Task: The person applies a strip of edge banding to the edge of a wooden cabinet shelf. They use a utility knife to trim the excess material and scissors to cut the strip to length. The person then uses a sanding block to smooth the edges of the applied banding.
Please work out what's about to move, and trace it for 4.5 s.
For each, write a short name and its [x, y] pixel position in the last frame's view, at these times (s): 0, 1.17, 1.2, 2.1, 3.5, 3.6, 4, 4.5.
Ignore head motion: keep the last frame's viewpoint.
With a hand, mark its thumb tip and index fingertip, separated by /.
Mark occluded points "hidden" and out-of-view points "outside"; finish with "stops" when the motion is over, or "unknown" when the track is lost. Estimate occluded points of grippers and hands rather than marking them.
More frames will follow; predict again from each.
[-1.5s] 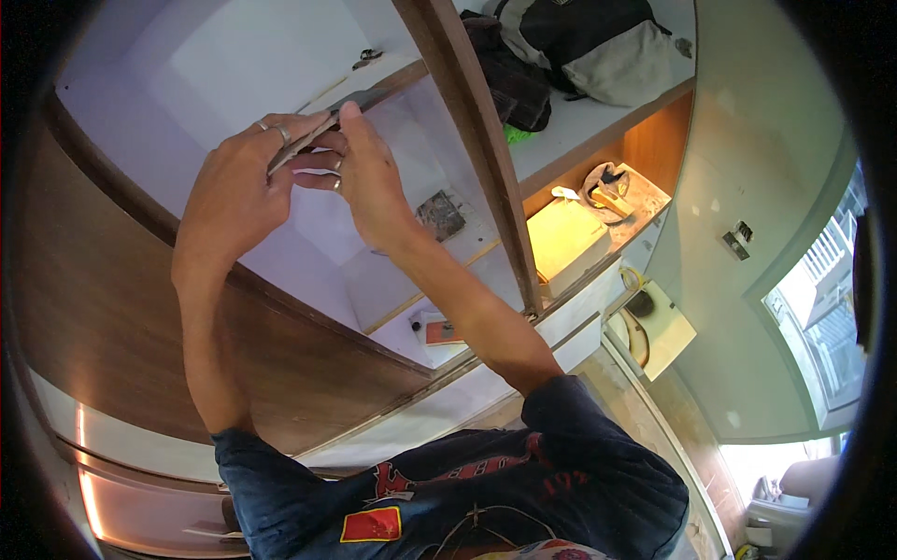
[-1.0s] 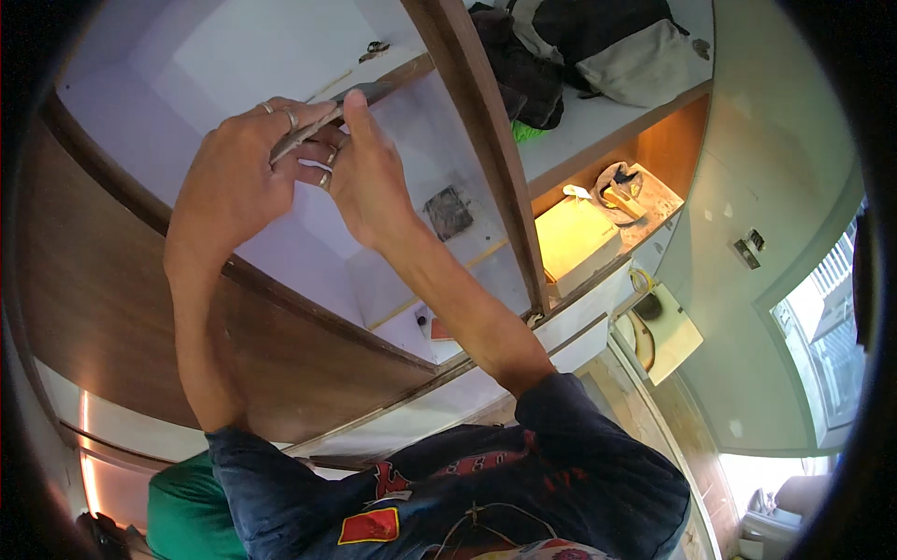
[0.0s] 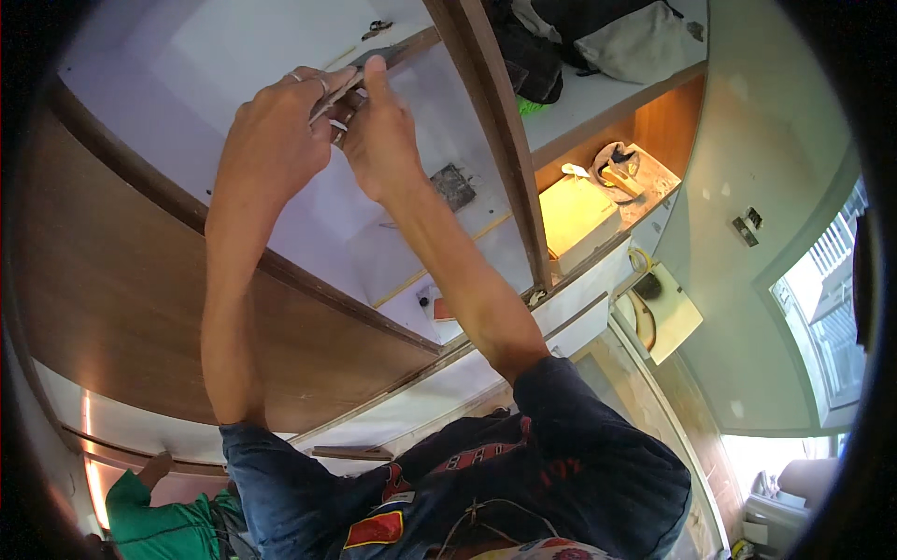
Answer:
flat metal blade tool: [350, 83] [357, 71] [358, 68] [372, 68] [386, 52] [383, 52] [380, 50] [237, 84]
left hand: [314, 115]/[343, 74] [323, 94]/[333, 75] [322, 92]/[331, 74] [332, 88]/[342, 72] [338, 77]/[373, 50] [335, 76]/[370, 50] [340, 70]/[365, 37] [220, 135]/[222, 90]
right hand: [382, 54]/[338, 76] [391, 47]/[340, 66] [392, 45]/[342, 64] [403, 44]/[353, 57] [418, 34]/[372, 45] [414, 36]/[368, 46] [401, 31]/[370, 40] [451, 18]/[437, 7]

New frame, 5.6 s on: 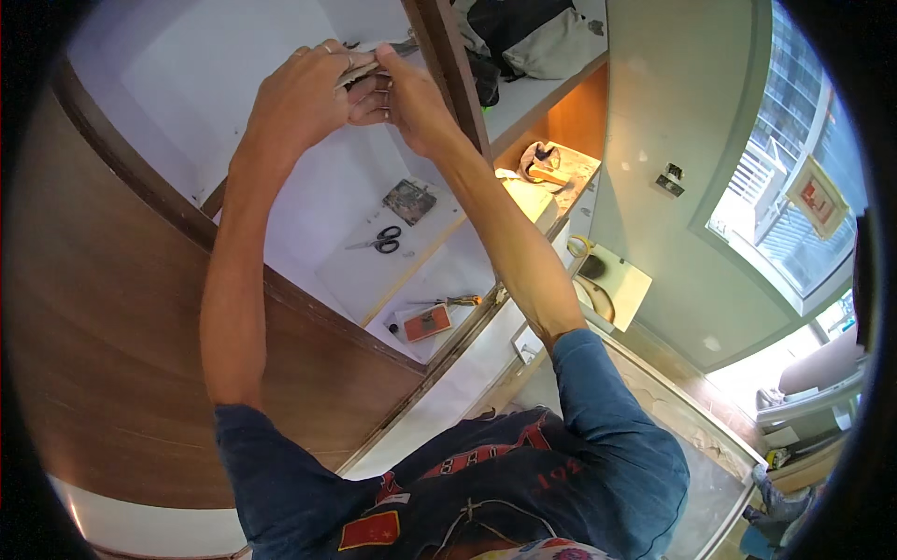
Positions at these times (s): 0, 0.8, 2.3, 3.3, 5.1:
flat metal blade tool: [373, 64] [362, 55] [491, 169] [419, 47] hidden
left hand: [342, 81]/[363, 60] [331, 68]/[340, 52] [446, 171]/[458, 147] [332, 126]/[331, 92] [502, 364]/[493, 354]
right hand: [385, 48]/[351, 76] [373, 41]/[344, 66] [504, 190]/[474, 148] [438, 50]/[406, 40] unknown

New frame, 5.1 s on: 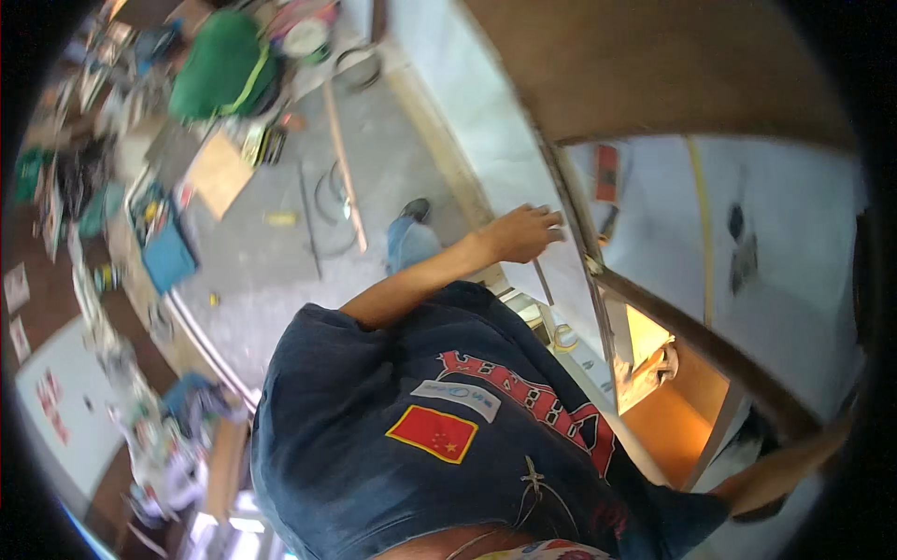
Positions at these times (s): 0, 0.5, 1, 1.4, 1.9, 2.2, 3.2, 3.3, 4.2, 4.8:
brown edge banding strip: [317, 193] [317, 193] [317, 193] [317, 193] [317, 193] [317, 193] [300, 192] [300, 175] [554, 217] [649, 205]
left hand: [542, 243]/[556, 237] [393, 242]/[394, 233] [359, 278]/[360, 274] [337, 233]/[333, 232] [328, 230]/[326, 233] [332, 228]/[330, 231] [320, 218]/[322, 220] [323, 215]/[325, 219] [521, 154]/[559, 173] [626, 145]/[660, 168]

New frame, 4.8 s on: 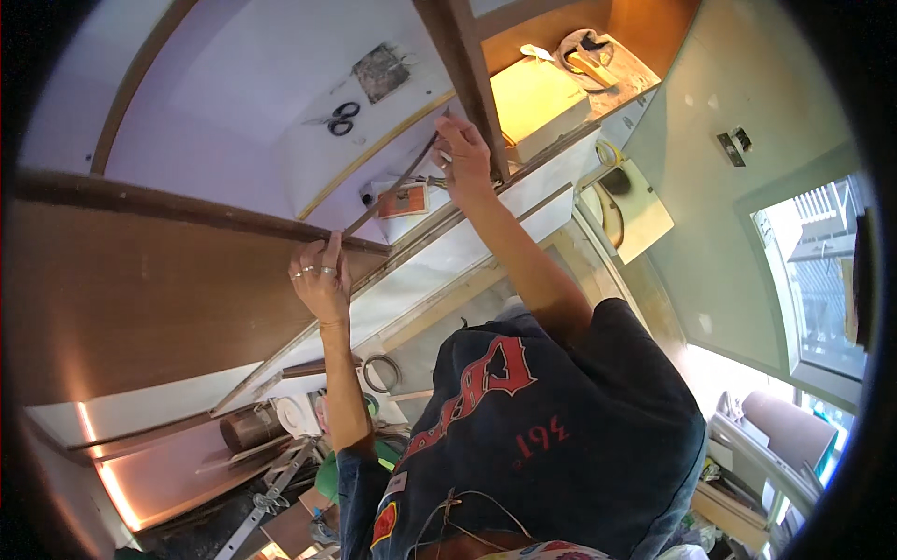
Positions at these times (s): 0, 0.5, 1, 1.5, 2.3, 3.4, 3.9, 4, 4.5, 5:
brown edge banding strip: [392, 189] [384, 172] [382, 169] [376, 166] [381, 153] [368, 167] [370, 156] [370, 154] [368, 155] [363, 159]
left hand: [341, 254]/[337, 233] [343, 233]/[339, 215] [333, 227]/[332, 208] [329, 223]/[331, 204] [333, 214]/[330, 194] [336, 193]/[341, 200] [331, 189]/[335, 199] [329, 188]/[335, 199] [328, 184]/[335, 197] [329, 180]/[336, 193]
right hand: [440, 124]/[445, 120] [439, 103]/[450, 108] [439, 104]/[446, 111] [437, 98]/[447, 108] [433, 99]/[449, 109] [378, 143]/[389, 141] [376, 137]/[385, 136] [376, 137]/[384, 136] [375, 133]/[386, 127] [340, 119]/[349, 102]

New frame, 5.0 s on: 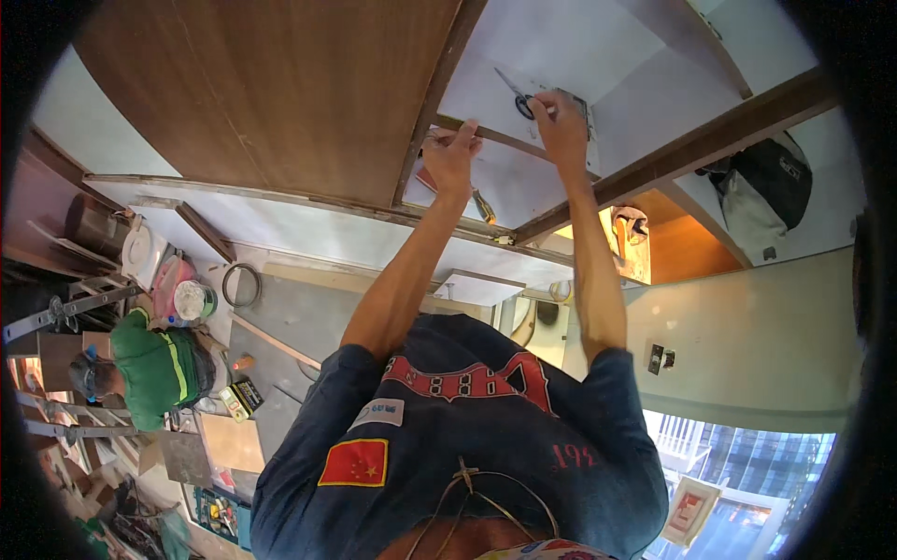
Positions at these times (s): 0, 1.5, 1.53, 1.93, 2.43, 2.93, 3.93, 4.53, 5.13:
brown edge banding strip: [507, 141] [504, 146] [504, 144] [507, 150] [510, 159] [513, 162] stops
black-handled scissors: [520, 97] [505, 96] [505, 95] [501, 103] [513, 106] [521, 109] stops
left hand: [471, 121]/[461, 133] [460, 133]/[478, 124] [462, 134]/[480, 126] [479, 133]/[498, 128] [482, 130]/[504, 137] [488, 130]/[511, 135] stops
right hand: [530, 105]/[540, 104] [534, 99]/[528, 80] [533, 99]/[528, 80] [520, 110]/[530, 85] [537, 107]/[536, 89] [544, 110]/[544, 100] [539, 114]/[550, 107] [545, 116]/[550, 101] [539, 118]/[542, 106]

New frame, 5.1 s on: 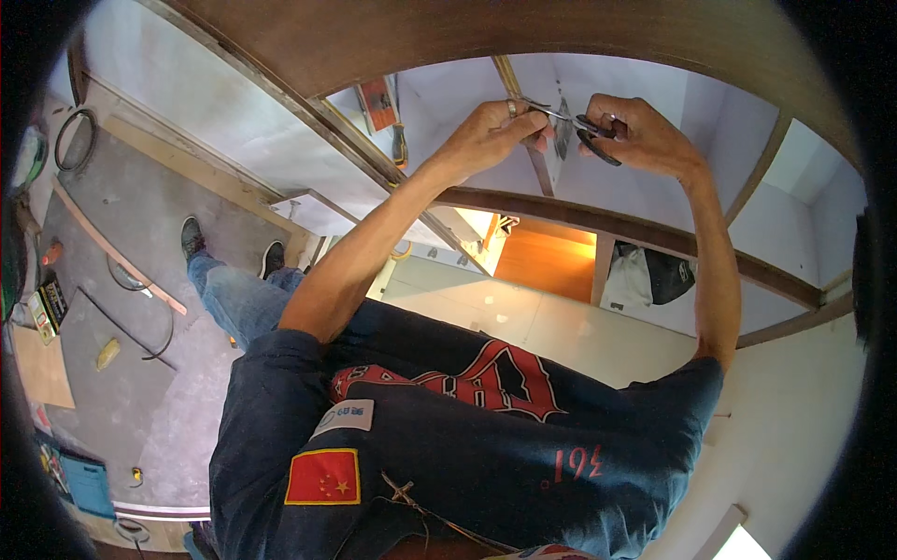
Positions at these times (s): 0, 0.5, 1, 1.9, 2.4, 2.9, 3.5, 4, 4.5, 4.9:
brown edge banding strip: [538, 162] [536, 148] [529, 134] [517, 125] [519, 127] [533, 138] [538, 146] [543, 158] [546, 168] [546, 168]
black-handled scissors: [577, 123] [578, 109] [578, 141] [550, 100] [548, 101] [564, 108] [569, 99] [569, 105] [579, 113] [586, 121]
left hand: [545, 120]/[548, 137] [529, 102]/[541, 113] [489, 77]/[495, 91] [479, 56]/[473, 68] [481, 56]/[476, 68] [489, 77]/[496, 80] [519, 93]/[528, 99] [529, 107]/[540, 110] [538, 113]/[546, 117] [542, 116]/[547, 120]
right hand: [591, 143]/[602, 138] [600, 129]/[606, 129] [577, 146]/[577, 143] [544, 111]/[547, 109] [541, 114]/[546, 111] [571, 134]/[581, 116] [586, 129]/[603, 106] [598, 128]/[609, 110] [606, 135]/[620, 123] [602, 142]/[632, 138]

